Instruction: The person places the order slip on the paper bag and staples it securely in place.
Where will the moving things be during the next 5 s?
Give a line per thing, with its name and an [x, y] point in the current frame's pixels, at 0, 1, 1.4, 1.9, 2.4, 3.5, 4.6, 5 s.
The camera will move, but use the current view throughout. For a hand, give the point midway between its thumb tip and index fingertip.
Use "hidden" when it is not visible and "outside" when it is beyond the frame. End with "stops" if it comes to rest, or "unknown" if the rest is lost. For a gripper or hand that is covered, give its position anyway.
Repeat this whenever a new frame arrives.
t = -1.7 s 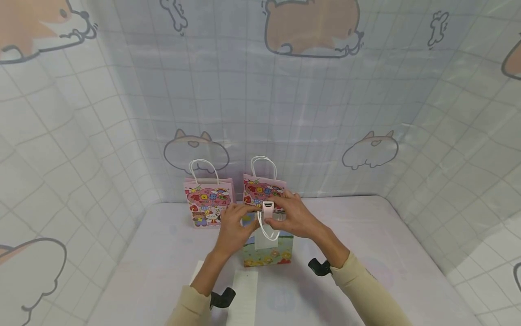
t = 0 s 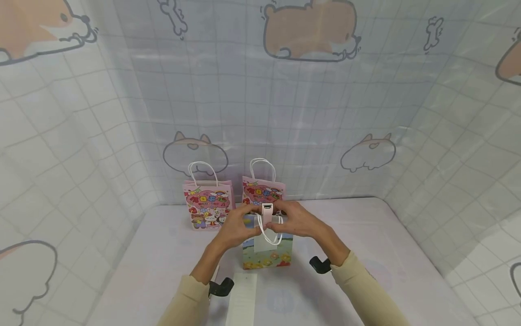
small pink stapler: [267, 214] [269, 214] [268, 213] [269, 214] [269, 214] [269, 215] [276, 203] [287, 199]
left hand: [257, 222] [258, 221] [258, 221] [259, 222] [260, 223] [256, 220] [247, 222] [247, 222]
right hand: [259, 222] [260, 221] [261, 223] [261, 223] [261, 223] [261, 225] [267, 211] [278, 201]

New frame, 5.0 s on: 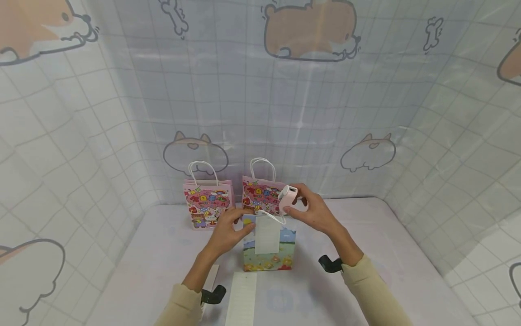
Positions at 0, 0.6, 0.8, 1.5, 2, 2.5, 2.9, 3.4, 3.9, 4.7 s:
blue and green paper bag with slip: [269, 243] [266, 242] [264, 241] [250, 237] [229, 231] [207, 229] [182, 226] [164, 227] [154, 225] [154, 223]
small pink stapler: [287, 198] [306, 203] [309, 209] [314, 230] [318, 235] [318, 240] [317, 241] [317, 240] [317, 242] [321, 244]
left hand: [247, 221] [244, 221] [242, 221] [228, 220] [201, 216] [175, 216] [145, 218] [122, 221] [112, 221] [115, 214]
right hand: [278, 201] [296, 206] [300, 211] [304, 233] [309, 236] [310, 242] [310, 243] [309, 243] [310, 244] [316, 244]

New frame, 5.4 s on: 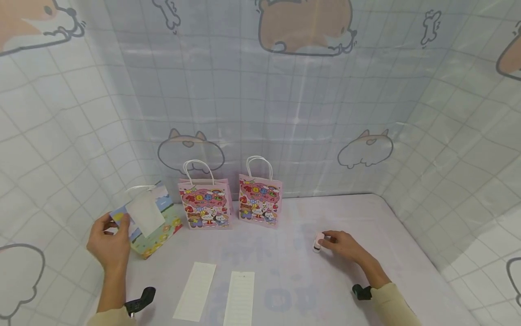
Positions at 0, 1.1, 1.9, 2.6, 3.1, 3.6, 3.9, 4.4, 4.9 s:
left hand: [108, 215] [106, 215] [190, 227] [236, 270] [237, 282] [235, 283] [234, 283] [230, 279] [226, 269]
right hand: [315, 240] [310, 236] [293, 220] [281, 205] [277, 199] [274, 196] [275, 199] [275, 200] [277, 204]

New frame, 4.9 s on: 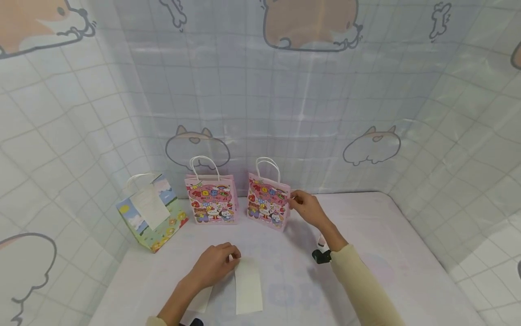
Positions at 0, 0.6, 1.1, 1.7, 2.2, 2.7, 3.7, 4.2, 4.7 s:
pink cartoon paper bag: [268, 202] [266, 212] [266, 216] [263, 224] [261, 230] [259, 237] [256, 243] [258, 244] [262, 247]
white order slip: [248, 285] [249, 278] [252, 266] [257, 241] [259, 238] [255, 238] [253, 239] [255, 241] [261, 242]
left hand: [231, 263] [233, 257] [234, 250] [236, 237] [238, 234] [238, 232] [236, 227] [235, 228] [242, 230]
right hand: [282, 200] [281, 206] [281, 212] [279, 219] [277, 223] [276, 228] [272, 234] [270, 234] [263, 230]

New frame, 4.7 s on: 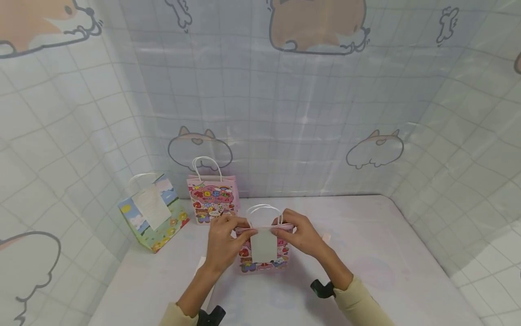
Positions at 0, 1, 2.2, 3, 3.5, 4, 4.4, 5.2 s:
right hand: [266, 232] [268, 232] [269, 230] [290, 229] [311, 233] [319, 238] stops

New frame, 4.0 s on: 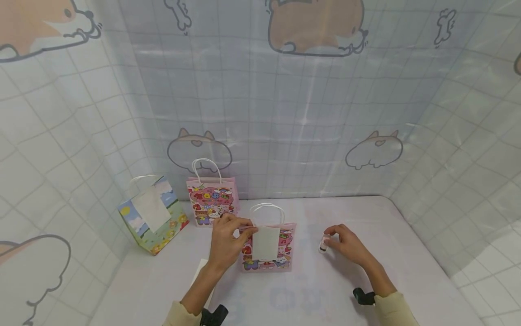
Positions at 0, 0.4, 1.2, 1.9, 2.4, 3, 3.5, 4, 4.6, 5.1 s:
small pink stapler: [325, 243] [325, 243] [325, 243] [324, 245] [319, 246] [308, 233] [302, 216] [297, 200] [281, 201] [277, 207]
right hand: [319, 240] [319, 241] [319, 241] [318, 251] [312, 252] [300, 240] [294, 224] [288, 207] [274, 210] [268, 215]

